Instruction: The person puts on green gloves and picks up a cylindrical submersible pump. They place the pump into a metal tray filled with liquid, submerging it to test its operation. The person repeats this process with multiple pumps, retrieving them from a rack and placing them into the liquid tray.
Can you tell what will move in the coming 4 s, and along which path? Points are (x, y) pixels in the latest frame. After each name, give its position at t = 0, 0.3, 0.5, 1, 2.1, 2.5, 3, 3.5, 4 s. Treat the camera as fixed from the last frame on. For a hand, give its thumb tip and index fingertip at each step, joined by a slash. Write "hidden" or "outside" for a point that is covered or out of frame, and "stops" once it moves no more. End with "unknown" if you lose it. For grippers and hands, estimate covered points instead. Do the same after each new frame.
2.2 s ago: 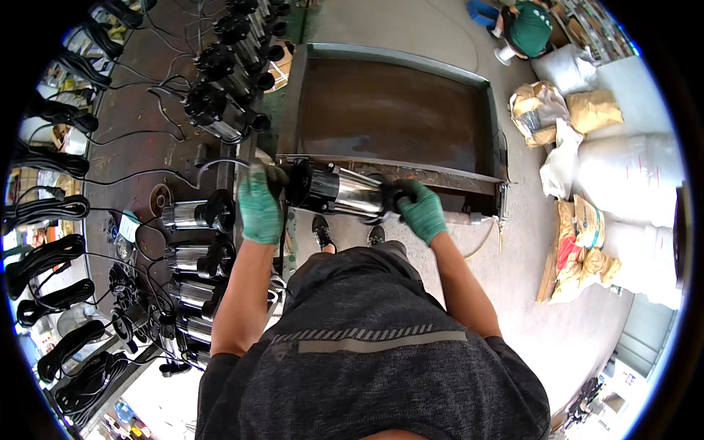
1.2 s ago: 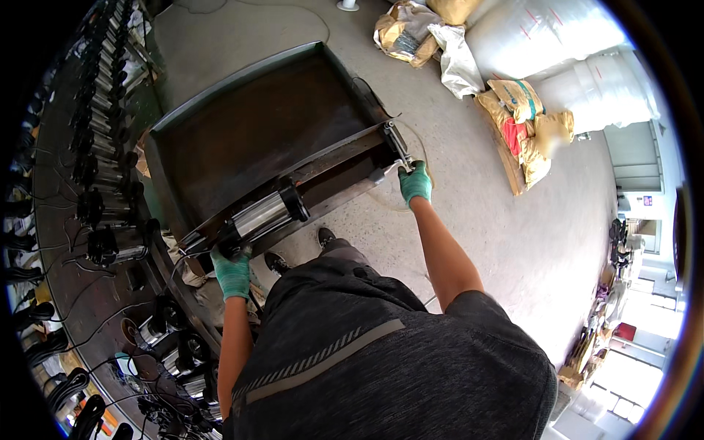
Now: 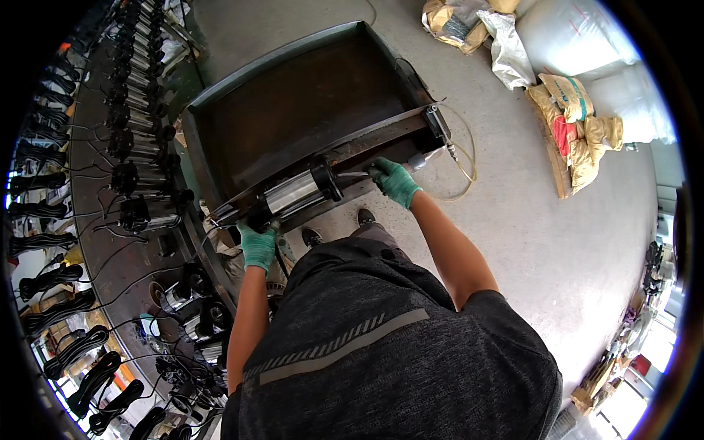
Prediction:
right hand: (371, 174)/(367, 168) (362, 173)/(355, 165) (359, 170)/(354, 162) (355, 163)/(355, 158) (358, 161)/(352, 160) (359, 164)/(360, 161) (358, 171)/(358, 173) (360, 167)/(361, 165) (367, 182)/(359, 168)

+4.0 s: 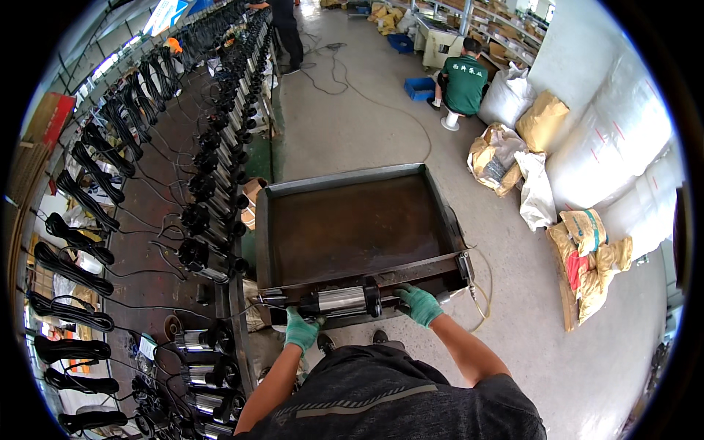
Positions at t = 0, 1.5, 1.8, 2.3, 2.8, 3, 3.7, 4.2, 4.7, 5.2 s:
steel and black submersible pump: (340, 299) (335, 299) (335, 299) (337, 300) (336, 300) (335, 299) (319, 302) (314, 304) (321, 303) (325, 302)
pneumatic tool with air hose: (466, 269) (464, 251) (424, 289) (418, 307) (415, 308) (420, 309) (462, 260) (467, 269) stops
left hand: (322, 319)/(302, 304) (315, 317)/(296, 301) (314, 318)/(295, 303) (316, 315)/(296, 305) (315, 317)/(296, 306) (317, 318)/(298, 304) (302, 318)/(286, 303) (299, 321)/(281, 306) (303, 317)/(287, 298) (310, 314)/(296, 302)
right hand: (399, 306)/(396, 293) (457, 253)/(467, 249) (421, 279)/(419, 275) (412, 289)/(407, 289) (410, 288)/(405, 289) (416, 287)/(412, 289) (463, 260)/(466, 255) (393, 306)/(389, 292) (389, 305)/(391, 302) (391, 296)/(386, 295)

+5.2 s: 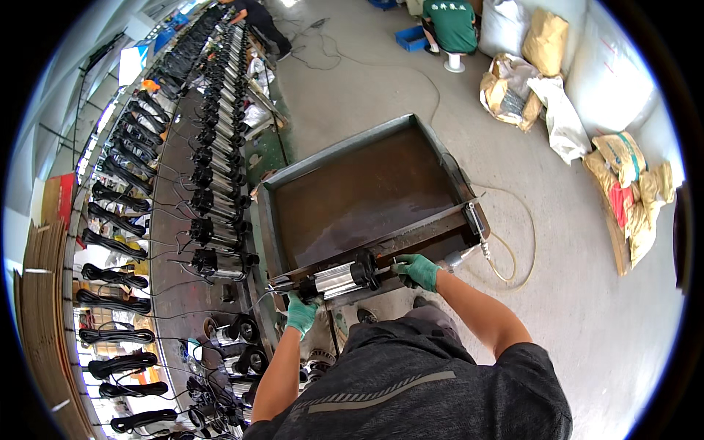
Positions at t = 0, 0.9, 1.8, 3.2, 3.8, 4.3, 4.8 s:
steel and black submersible pump: (336, 280) (333, 276) (333, 277) (327, 280) (332, 283) (348, 278) (373, 272)
left hand: (322, 295)/(307, 285) (315, 293)/(302, 288) (315, 296)/(300, 283) (311, 297)/(296, 286) (316, 302)/(300, 289) (314, 301)/(300, 290) (145, 297)/(135, 311)
right hand: (394, 266)/(392, 265) (402, 273)/(402, 265) (398, 275)/(393, 267) (389, 271)/(387, 261) (393, 268)/(391, 262) (372, 259)/(382, 245) (399, 263)/(391, 242)

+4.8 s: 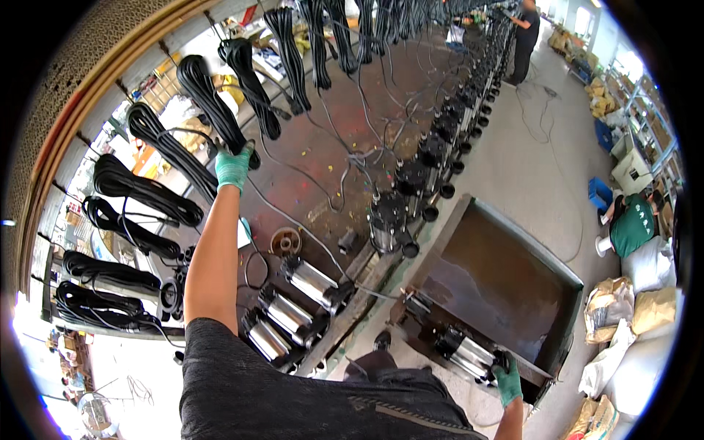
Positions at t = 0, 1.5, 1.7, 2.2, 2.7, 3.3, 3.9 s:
steel and black submersible pump: (471, 354) outside outside outside outside (559, 416) (563, 407)
coiled black power cable: (216, 108) outside hidden (598, 381) (573, 388) (579, 388) (579, 388)
left hand: (258, 145)/(224, 141) outside/(568, 427) outside (590, 420)/(595, 409) (587, 398)/(591, 391) (513, 406)/(513, 401) outside
right hand: (494, 371)/(503, 352) outside outside outside outside (556, 423)/(554, 420) (562, 411)/(560, 407)

